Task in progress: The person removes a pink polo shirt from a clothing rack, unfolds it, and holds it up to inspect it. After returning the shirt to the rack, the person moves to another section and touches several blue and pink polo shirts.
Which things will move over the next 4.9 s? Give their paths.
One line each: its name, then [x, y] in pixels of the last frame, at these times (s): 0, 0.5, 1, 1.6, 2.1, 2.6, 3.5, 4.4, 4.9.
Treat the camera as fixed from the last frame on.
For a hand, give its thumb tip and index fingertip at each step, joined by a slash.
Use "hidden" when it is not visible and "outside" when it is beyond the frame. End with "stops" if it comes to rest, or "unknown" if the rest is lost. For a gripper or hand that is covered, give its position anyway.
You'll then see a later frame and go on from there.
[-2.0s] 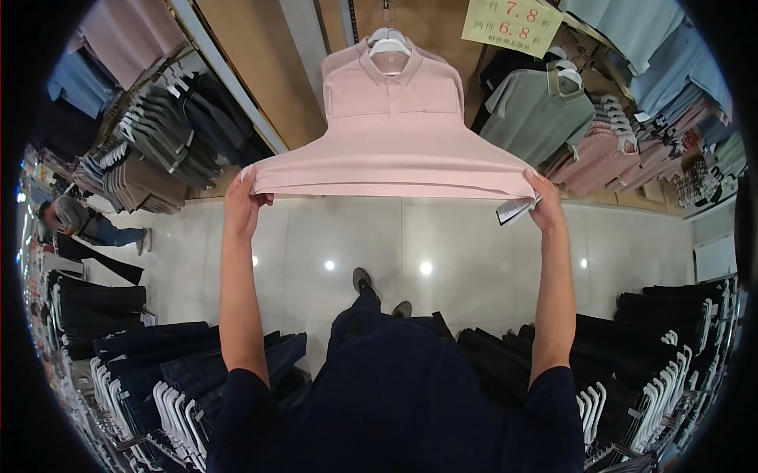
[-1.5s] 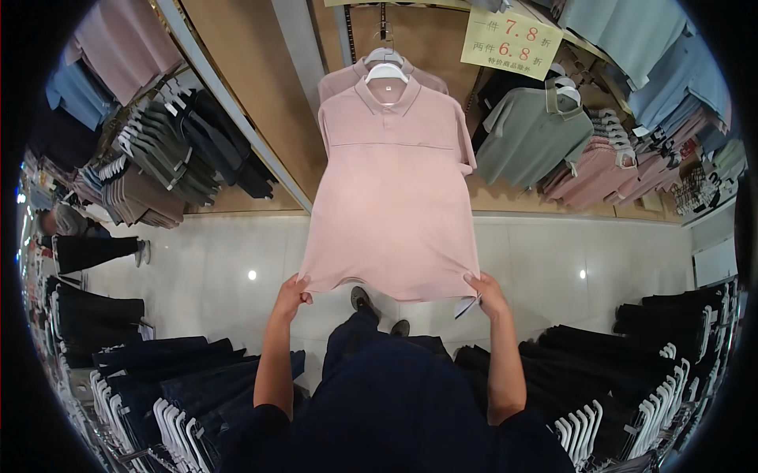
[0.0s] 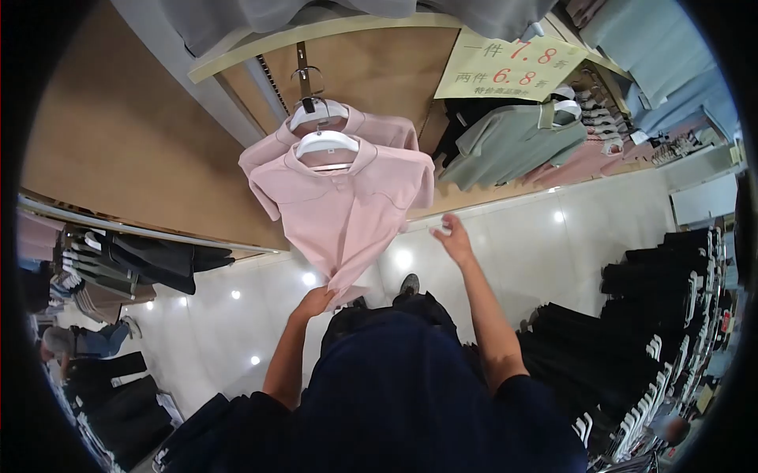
pink polo shirt on white hanger: [341, 207] [329, 221] [332, 217] [328, 223] [312, 216] [306, 216] [304, 226] [303, 224] [271, 246]
left hand: [336, 290]/[334, 291] [331, 316]/[333, 319] [326, 312]/[325, 314] [312, 316]/[310, 318] [305, 313]/[306, 314] [306, 313]/[306, 312] [307, 324]/[307, 321] [306, 319]/[306, 315] [229, 276]/[208, 263]
right hand: [428, 231]/[442, 216] [388, 234]/[386, 220] [378, 236]/[384, 227] [388, 244]/[391, 235] [341, 190]/[350, 177] [331, 198]/[341, 187] [328, 203]/[339, 196] [329, 202]/[344, 198] [310, 250]/[339, 231]

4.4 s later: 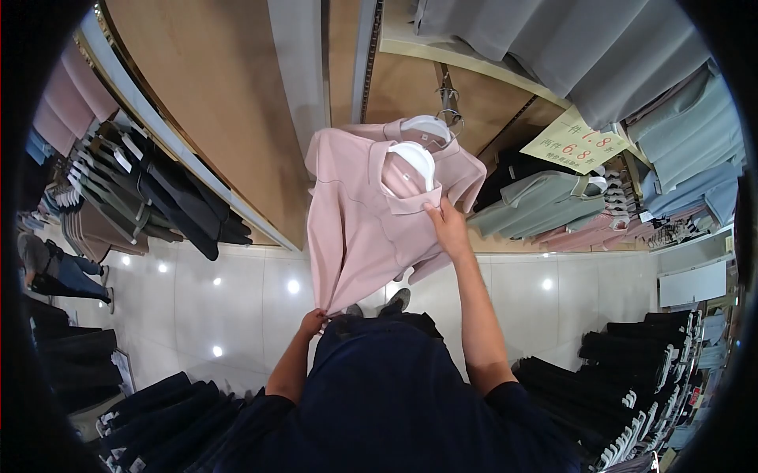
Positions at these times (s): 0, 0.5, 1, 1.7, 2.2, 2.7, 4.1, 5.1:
pink polo shirt on white hanger: [370, 222] [388, 225] [391, 265] [370, 283] [370, 275] [385, 258] [392, 246] [405, 225]
left hand: [327, 318]/[326, 314] [336, 242]/[321, 221] [343, 251]/[335, 230] [322, 257]/[309, 237] [326, 257]/[314, 236] [299, 263]/[293, 243] [277, 255]/[272, 230] [277, 241]/[268, 222]
right hand: [428, 207]/[436, 207] [435, 238]/[457, 229] [437, 268]/[454, 250] [411, 268]/[427, 239] [411, 268]/[430, 251] [515, 233]/[506, 223] [468, 258]/[459, 237] [525, 241]/[518, 232]

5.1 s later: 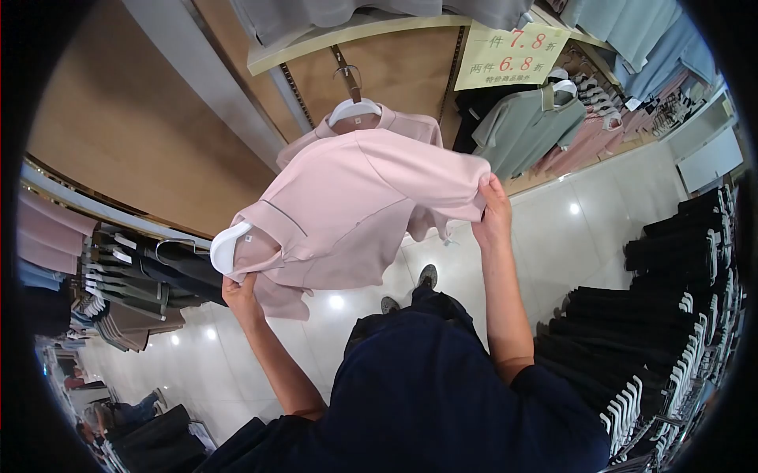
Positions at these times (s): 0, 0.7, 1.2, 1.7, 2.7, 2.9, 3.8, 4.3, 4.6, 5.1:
pink polo shirt on white hanger: [349, 213] [305, 207] [267, 291] [268, 290] [367, 212] [386, 242] [453, 220] [464, 239] [475, 280] [462, 302]
left hand: [254, 271]/[241, 257] [245, 263]/[235, 253] [249, 259]/[241, 248] [258, 252]/[250, 238] [304, 228]/[300, 210] [352, 246]/[351, 230] [438, 253]/[433, 238] [427, 276]/[428, 246] [408, 333]/[420, 317] [416, 345]/[428, 328]
right hand: [485, 178]/[475, 172] [414, 255]/[398, 238] [313, 399]/[295, 403] [324, 386]/[301, 391] [471, 220]/[478, 207] [431, 241]/[440, 217] [446, 240]/[449, 230] [488, 293]/[485, 280] [511, 335]/[505, 318] [522, 325]/[517, 310]

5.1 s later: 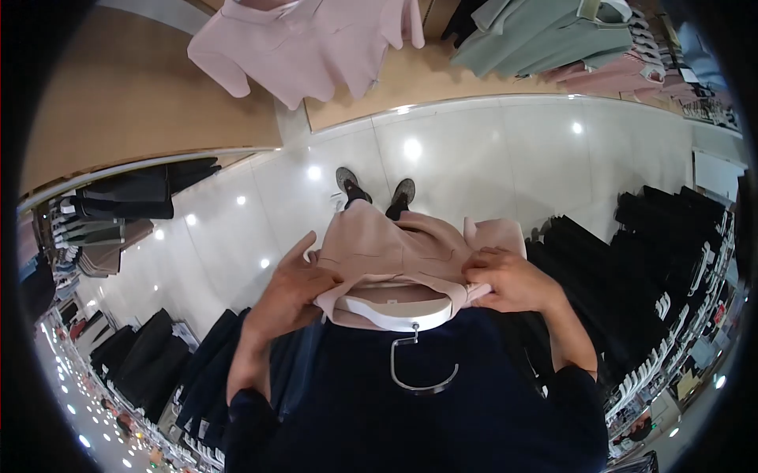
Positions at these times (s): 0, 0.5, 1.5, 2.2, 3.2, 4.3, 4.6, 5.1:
pink polo shirt on white hanger: [397, 252] [395, 280] [439, 119] [472, 125] outside outside stops
pink polo shirt on white hanger: [310, 45] [310, 45] [310, 45] [310, 45] [298, 44] [321, 12] [334, 2] [360, 19]
left hand: [327, 300]/[342, 284] [324, 347]/[290, 345] [449, 193]/[436, 171] [313, 77]/[289, 47] outside outside outside [416, 188]/[417, 192]
right hand: [473, 303]/[472, 281] [490, 326]/[466, 301] [452, 167]/[435, 157] [529, 137]/[533, 123] outside [438, 263]/[432, 269] [467, 263]/[462, 265] [580, 228]/[577, 227]

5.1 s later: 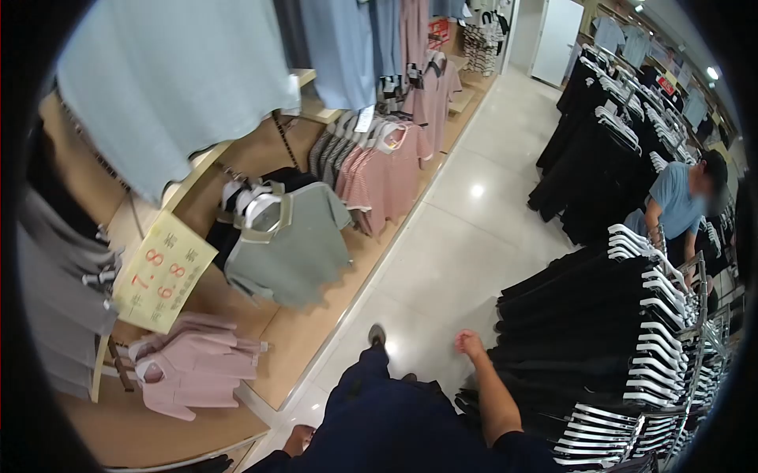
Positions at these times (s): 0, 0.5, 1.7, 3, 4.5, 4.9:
bunch of pink polo shirts with blue trim: [412, 35] [412, 35] [412, 35] [412, 35] outside outside
left hand: [316, 426]/[320, 428] [327, 294]/[327, 298] [439, 103]/[438, 105] [452, 3]/outside outside outside
right hand: [460, 337]/[455, 341] [483, 341]/[481, 343] [514, 184]/[511, 185] [462, 4]/[458, 5] [477, 0]/outside outside

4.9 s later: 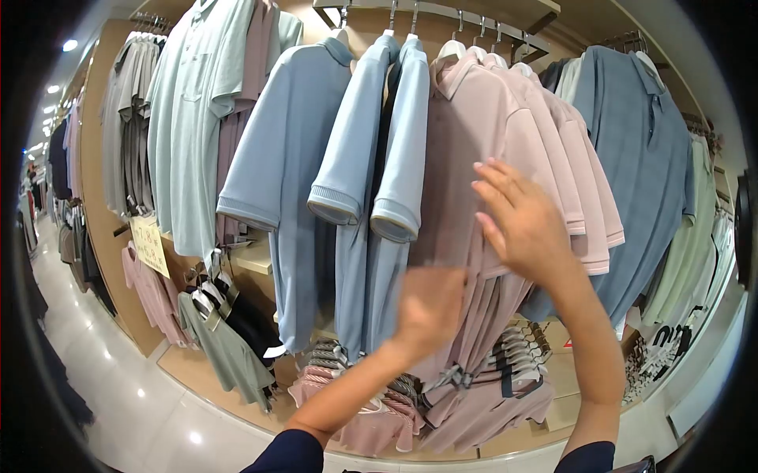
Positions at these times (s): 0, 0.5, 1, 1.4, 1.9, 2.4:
bunch of pink polo shirts with blue trim: [497, 207] [484, 216] [544, 199] [581, 209] [587, 186] [593, 206]
light blue polo shirt: [397, 201] [362, 198] [439, 206] [496, 237] [458, 232] [448, 261]
light blue polo shirt: [352, 195] [319, 189] [353, 200] [394, 202] [325, 206] [317, 227]
light blue polo shirt: [290, 189] [290, 189] [290, 189] [290, 189] [283, 210] [269, 227]
left hand: [463, 292]/[460, 270] [309, 242]/[307, 237] [458, 320]/[470, 294] [428, 291]/[420, 280] [305, 272]/[300, 274] [311, 289]/[307, 290]
right hand: [492, 215]/[489, 185] [525, 188]/[531, 167] [507, 169]/[504, 168] [541, 169]/[539, 179] [541, 182]/[548, 199] [533, 197]/[543, 211]

